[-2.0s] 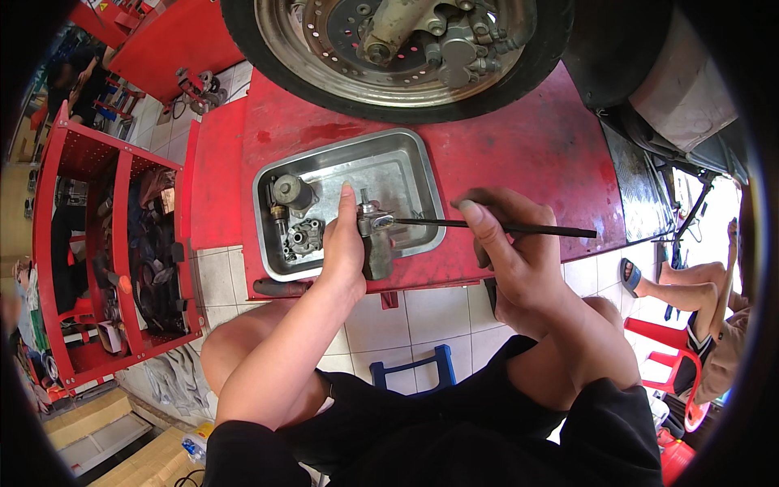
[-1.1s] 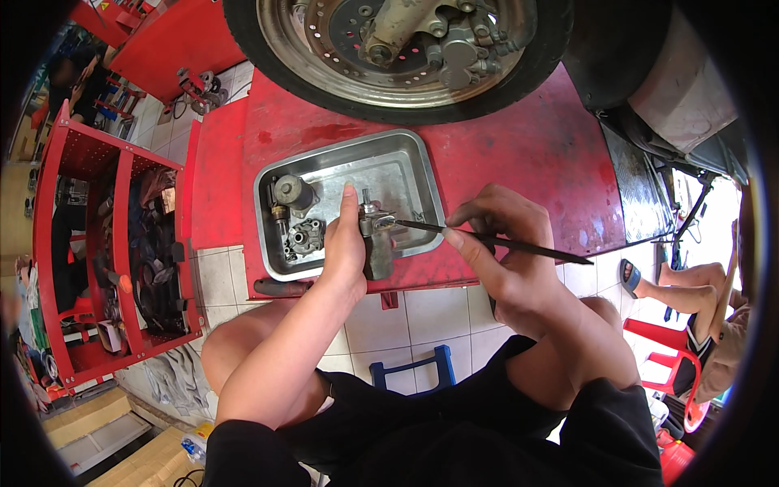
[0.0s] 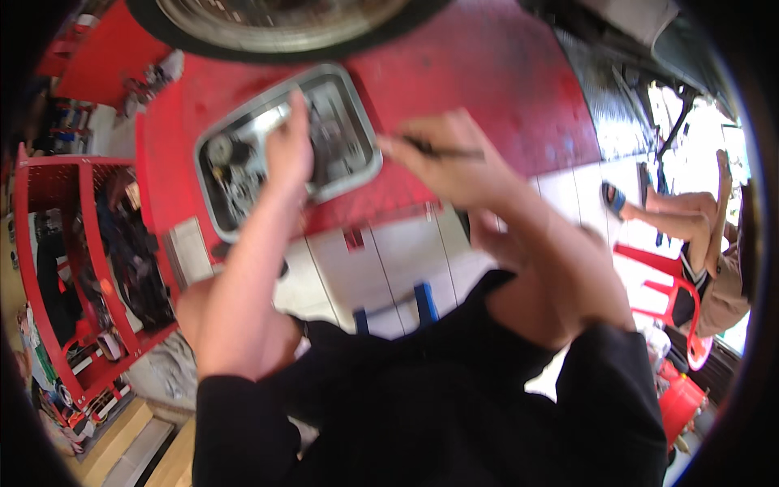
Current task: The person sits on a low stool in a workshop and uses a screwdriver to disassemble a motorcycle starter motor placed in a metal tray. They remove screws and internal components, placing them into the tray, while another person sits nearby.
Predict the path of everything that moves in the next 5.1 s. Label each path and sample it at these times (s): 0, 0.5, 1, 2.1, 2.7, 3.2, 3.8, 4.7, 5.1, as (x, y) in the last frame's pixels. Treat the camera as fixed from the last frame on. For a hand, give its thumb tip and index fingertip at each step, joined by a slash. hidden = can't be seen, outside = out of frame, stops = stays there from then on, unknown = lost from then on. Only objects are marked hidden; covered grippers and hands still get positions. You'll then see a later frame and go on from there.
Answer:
long black screwdriver shaft: (432, 150) (369, 173) (361, 161) (407, 141) (388, 137) (393, 138) (397, 150) (398, 199) (395, 209)
cylindrical starter motor body: (320, 164) (298, 166) (297, 168) (299, 177) (302, 178) (304, 178) (298, 174) (306, 188) (303, 186)
starter motor metal end cap: (319, 127) (286, 130) (286, 132) (290, 142) (292, 142) (294, 143) (294, 141) (310, 155) (310, 153)
left hand: (298, 90)/(317, 112) (251, 112)/(293, 119) (252, 115)/(290, 122) (260, 122)/(300, 129) (263, 121)/(300, 133) (263, 118)/(301, 131) (265, 111)/(299, 130) (282, 117)/(311, 142) (281, 112)/(309, 141)
right hand: (387, 147)/(402, 147) (347, 181)/(352, 175) (350, 169)/(346, 159) (387, 150)/(388, 147) (374, 107)/(364, 138) (384, 100)/(368, 140) (378, 129)/(353, 119) (381, 200)/(351, 180) (388, 228)/(373, 208)

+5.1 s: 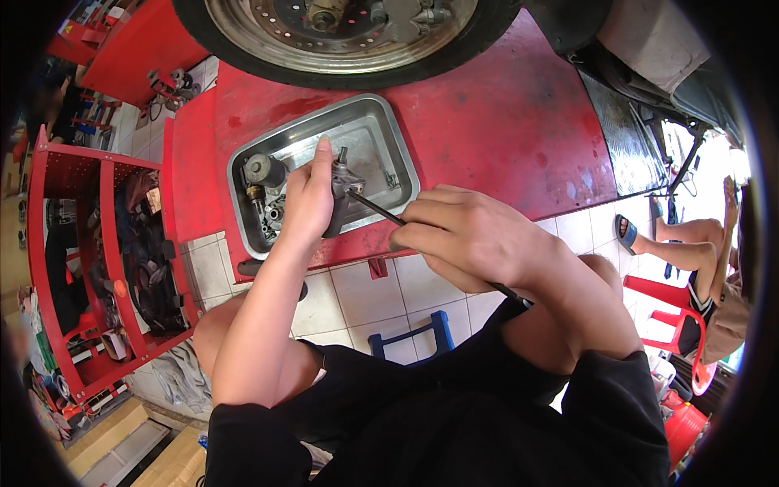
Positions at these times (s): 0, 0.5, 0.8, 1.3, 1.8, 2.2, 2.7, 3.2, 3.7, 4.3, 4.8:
long black screwdriver shaft: (436, 245) (411, 269) (426, 265) (432, 249) (450, 223) (461, 215) (465, 212) (465, 215) (467, 215) (472, 212) (466, 219)
cylindrical starter motor body: (337, 213) (330, 217) (332, 214) (337, 211) (345, 206) (354, 205) stops
starter motor metal end cap: (346, 181) (342, 194) (345, 185) (347, 180) (354, 174) (363, 174) stops
left hand: (321, 138)/(344, 169) (330, 150)/(329, 190) (331, 144)/(338, 177) (323, 142)/(337, 165) (329, 139)/(345, 162) (337, 136)/(354, 160) (340, 133)/(360, 160) stops
right hand: (427, 262)/(415, 243) (411, 289)/(400, 269) (394, 259)/(409, 245) (409, 241)/(427, 236) (406, 223)/(435, 218) (415, 203)/(441, 212) (415, 207)/(437, 207) (411, 209)/(436, 208) (410, 196)/(443, 215) (420, 191)/(445, 215) (413, 198)/(439, 208)

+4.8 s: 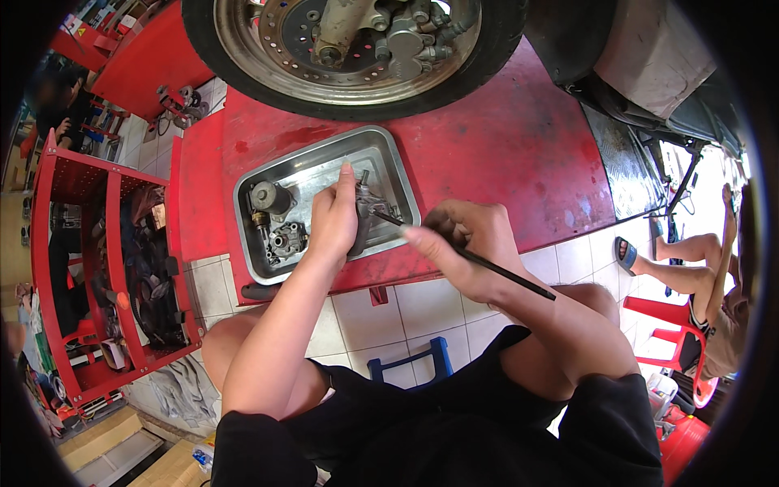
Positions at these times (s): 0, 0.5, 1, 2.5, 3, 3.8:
long black screwdriver shaft: (463, 252) (462, 252) (464, 255) (449, 251) stops
cylindrical starter motor body: (360, 234) (361, 234) (360, 226) (327, 238) stops
starter motor metal end cap: (369, 202) (368, 201) (370, 198) (335, 213) stops
left hand: (344, 162)/(367, 194) (344, 162)/(363, 191) (346, 162)/(356, 184) (304, 177)/(324, 195) (308, 176)/(327, 195) (304, 175)/(332, 194)
right hand: (411, 233)/(437, 242) (418, 244)/(428, 230) (421, 236)/(426, 231) (427, 239)/(423, 228) (436, 242)/(429, 233) (423, 238)/(426, 234)

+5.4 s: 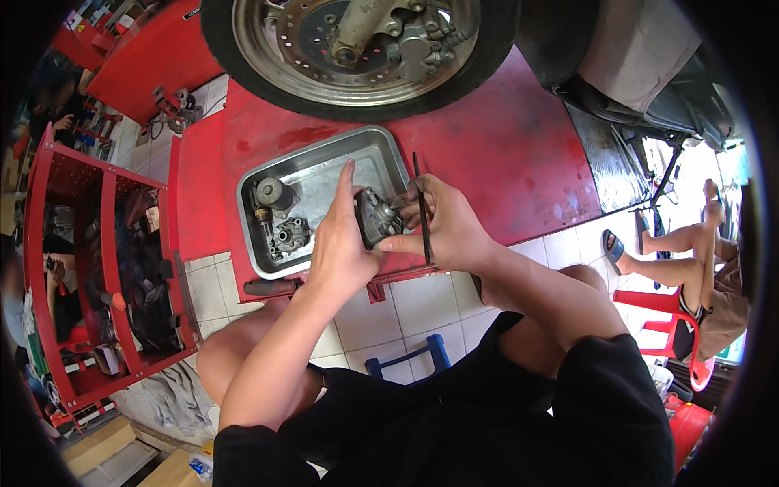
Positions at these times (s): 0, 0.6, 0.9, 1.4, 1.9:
long black screwdriver shaft: (422, 208) (414, 218) (424, 210) (439, 178) (381, 175)
cylindrical starter motor body: (364, 222) (369, 225) (364, 218) (285, 212) (276, 188)
starter motor metal end cap: (385, 217) (384, 224) (383, 211) (413, 181) (370, 173)
left hand: (381, 243)/(350, 160) (367, 252)/(350, 170) (369, 241)/(338, 155) (302, 217)/(237, 164) (298, 191)/(219, 142)
right hand: (386, 248)/(408, 202) (383, 255)/(405, 212) (386, 239)/(415, 201) (413, 208)/(430, 171) (369, 196)/(383, 168)

